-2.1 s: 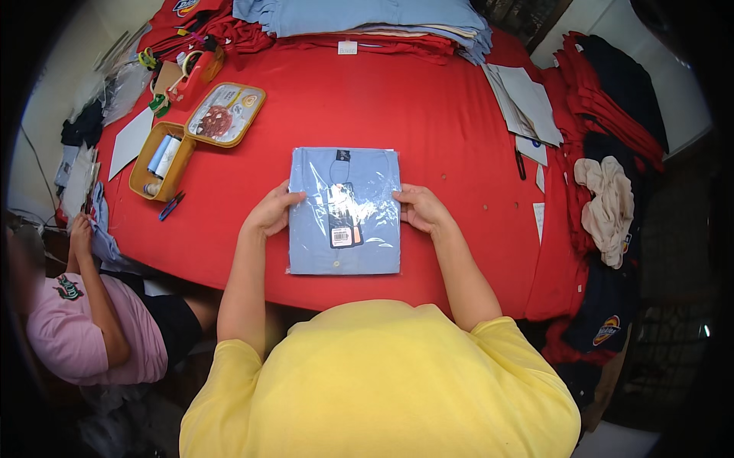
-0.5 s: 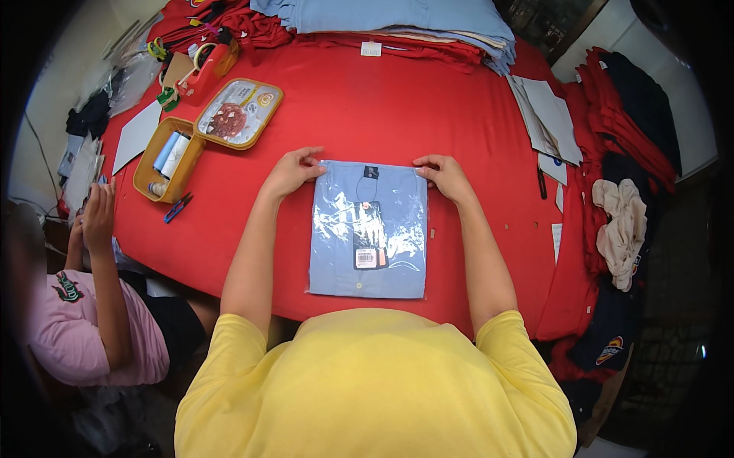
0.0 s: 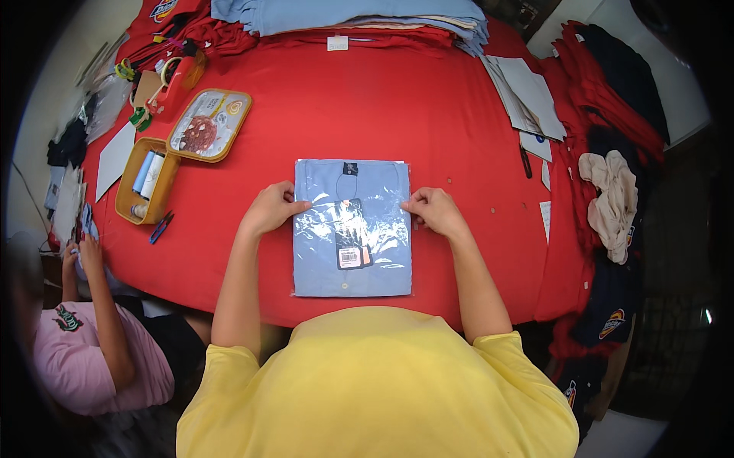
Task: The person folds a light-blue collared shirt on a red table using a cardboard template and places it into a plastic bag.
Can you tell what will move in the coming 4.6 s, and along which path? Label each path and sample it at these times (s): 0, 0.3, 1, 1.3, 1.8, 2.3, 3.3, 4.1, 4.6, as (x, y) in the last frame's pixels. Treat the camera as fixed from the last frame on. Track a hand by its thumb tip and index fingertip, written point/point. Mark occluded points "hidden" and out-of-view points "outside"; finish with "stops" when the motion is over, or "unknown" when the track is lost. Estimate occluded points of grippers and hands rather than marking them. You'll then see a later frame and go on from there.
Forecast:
light-blue shirt in clear plastic bag: (352, 228) (356, 232) (358, 211) (358, 178) (368, 170) (360, 191) stops
left hand: (305, 203)/(295, 201) (301, 208)/(305, 200) (303, 206)/(311, 193) (290, 187)/(299, 171) (293, 198)/(314, 185) (292, 203)/(317, 187) (364, 167)/(377, 157) (395, 245)/(398, 227) (397, 231)/(398, 224)
right hand: (407, 204)/(414, 210) (415, 207)/(414, 200) (418, 204)/(419, 185) (429, 180)/(432, 160) (435, 173)/(435, 169) (429, 176)/(417, 172) (397, 206)/(392, 202) (428, 261)/(424, 247) (437, 251)/(434, 232)

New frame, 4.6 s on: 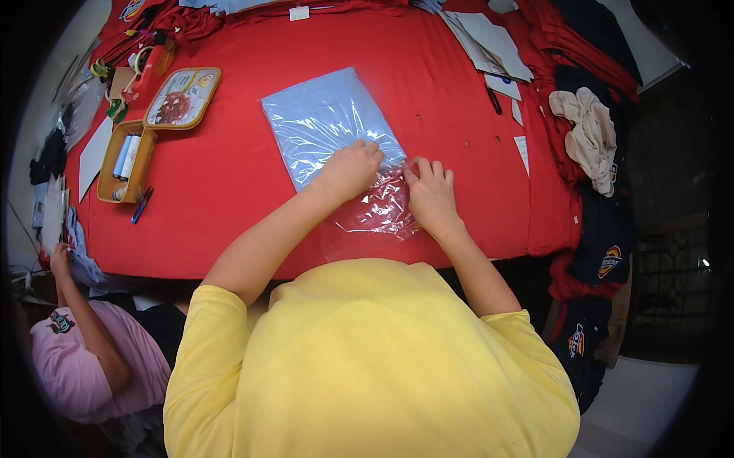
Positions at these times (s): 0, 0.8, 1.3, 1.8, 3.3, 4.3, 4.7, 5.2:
left hand: (371, 169)/(371, 163) (374, 172)/(378, 158) (361, 177)/(376, 159) (358, 175)/(374, 159) (304, 205)/(307, 191) (356, 184)/(364, 164) (357, 180)/(364, 171) (360, 191)/(362, 184)
right hand: (414, 184)/(408, 167) (416, 194)/(406, 169) (361, 216)/(342, 202) (343, 214)/(326, 198) (346, 219)/(319, 210) (402, 200)/(400, 175) (406, 206)/(403, 176) (403, 214)/(406, 195)

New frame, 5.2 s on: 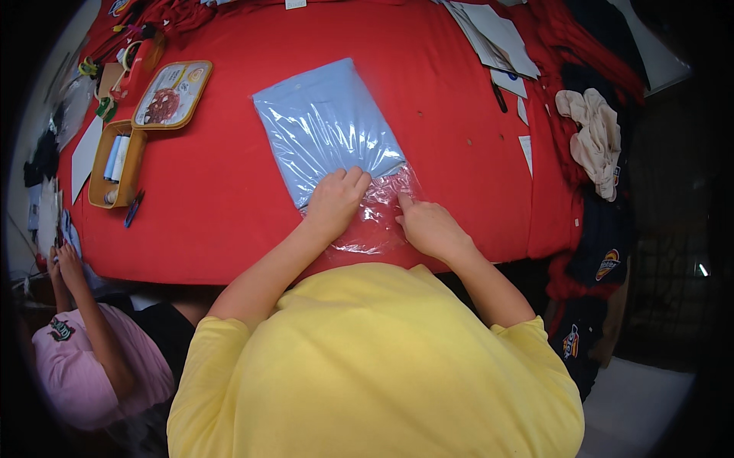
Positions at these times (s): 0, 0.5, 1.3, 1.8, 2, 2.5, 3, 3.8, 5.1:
left hand: (358, 193)/(360, 185) (360, 222)/(370, 191) (363, 224)/(373, 196) (365, 177)/(373, 183) (362, 158)/(373, 182) (302, 192)/(302, 170) (287, 190)/(286, 194) (283, 179)/(276, 178) (322, 169)/(329, 145)
right hand: (402, 217)/(405, 196) (285, 123)/(284, 89) (359, 101)/(355, 81) (424, 195)/(413, 188) (410, 168)/(407, 167) (394, 133)/(391, 140) (397, 131)/(392, 136) (391, 131)/(395, 133) (295, 131)/(295, 95)

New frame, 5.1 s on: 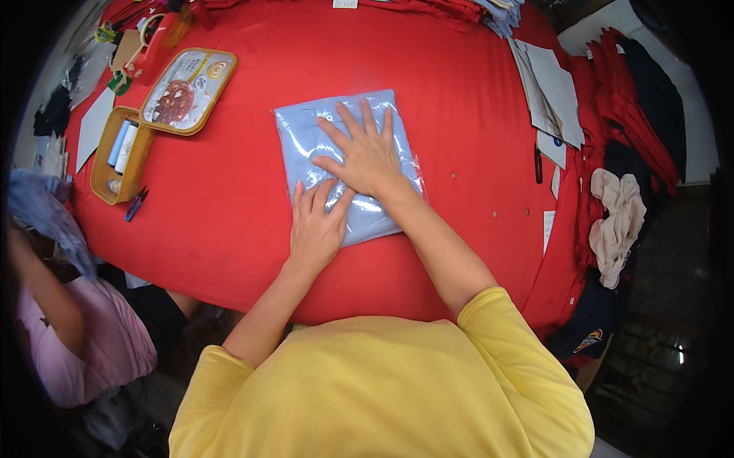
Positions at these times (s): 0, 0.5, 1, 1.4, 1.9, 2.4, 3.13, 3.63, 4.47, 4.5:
light-blue shirt in clear plastic bag: (349, 169) (349, 169) (349, 169) (349, 169) (351, 168) (348, 173) (347, 167) (343, 169) (333, 118) (335, 122)
left hand: (338, 211)/(350, 188) (341, 212)/(349, 189) (360, 220)/(353, 185) (358, 222)/(352, 182) (306, 202)/(306, 157) (338, 200)/(350, 176) (339, 200)/(352, 178) (310, 209)/(297, 176) (240, 119)/(251, 118) (242, 121)/(253, 121)
right hand: (317, 163)/(324, 119) (317, 163)/(323, 121) (352, 173)/(354, 143) (381, 189)/(391, 166) (399, 152)/(419, 139) (362, 195)/(359, 176) (419, 155)/(415, 152) (386, 157)/(417, 141) (444, 131)/(421, 138) (438, 136)/(420, 145)

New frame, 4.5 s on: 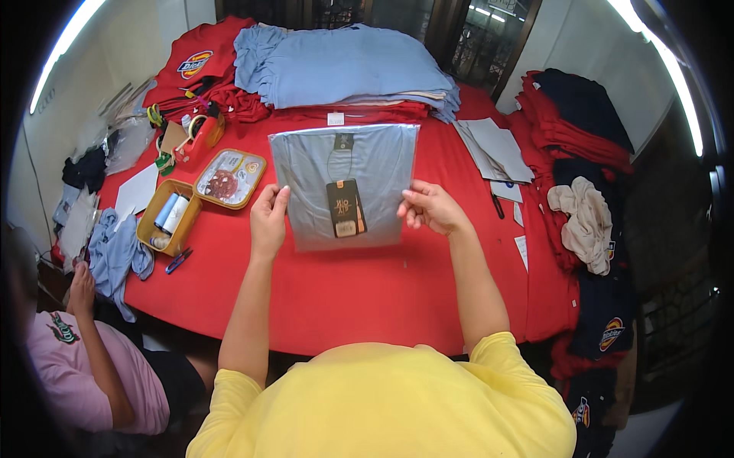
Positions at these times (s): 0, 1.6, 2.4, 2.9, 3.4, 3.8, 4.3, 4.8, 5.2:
light-blue shirt in clear plastic bag: (345, 187) (341, 287) (343, 300) (332, 315) (327, 319) (331, 306) (335, 299) (334, 300) (328, 287)
left hand: (287, 190)/(292, 193) (310, 286)/(317, 275) (303, 310)/(300, 292) (301, 342)/(291, 327) (294, 350)/(288, 338) (290, 338)/(285, 323) (293, 329)/(288, 312) (292, 325)/(288, 312) (283, 323)/(280, 305)
right hand: (407, 188)/(398, 199) (386, 278)/(371, 266) (375, 273)/(367, 268) (369, 285)/(359, 274) (368, 290)/(358, 280) (377, 288)/(368, 275) (380, 281)/(370, 265) (378, 273)/(367, 265) (382, 268)/(371, 260)

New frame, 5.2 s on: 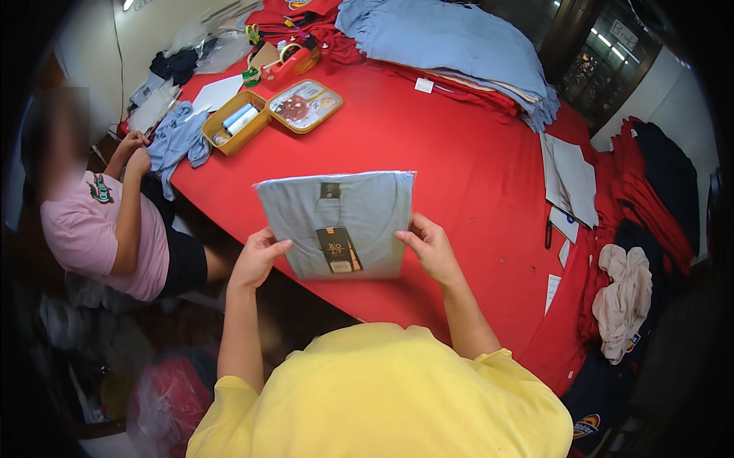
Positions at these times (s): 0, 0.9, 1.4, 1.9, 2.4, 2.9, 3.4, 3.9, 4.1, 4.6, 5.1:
light-blue shirt in clear plastic bag: (339, 227) (308, 210) (324, 210) (378, 205) (383, 201) (390, 202) (387, 202) (365, 241) (346, 258) (220, 326) (188, 368)
left hand: (287, 241)/(293, 226) (251, 182)/(278, 161) (276, 165)/(293, 156) (329, 193)/(331, 188) (326, 191)/(333, 180) (337, 185)/(343, 184) (336, 184)/(345, 179) (329, 240)/(341, 228) (309, 274)/(319, 259) (225, 370)/(220, 350) (196, 403)/(193, 393)
right hand: (398, 233)/(392, 221) (340, 257)/(330, 251) (388, 235)/(388, 225) (426, 204)/(426, 198) (440, 211)/(439, 204) (446, 215)/(445, 208) (442, 214)/(440, 207) (416, 235)/(403, 227) (387, 239)/(376, 231) (251, 290)/(241, 292) (187, 325)/(185, 332)

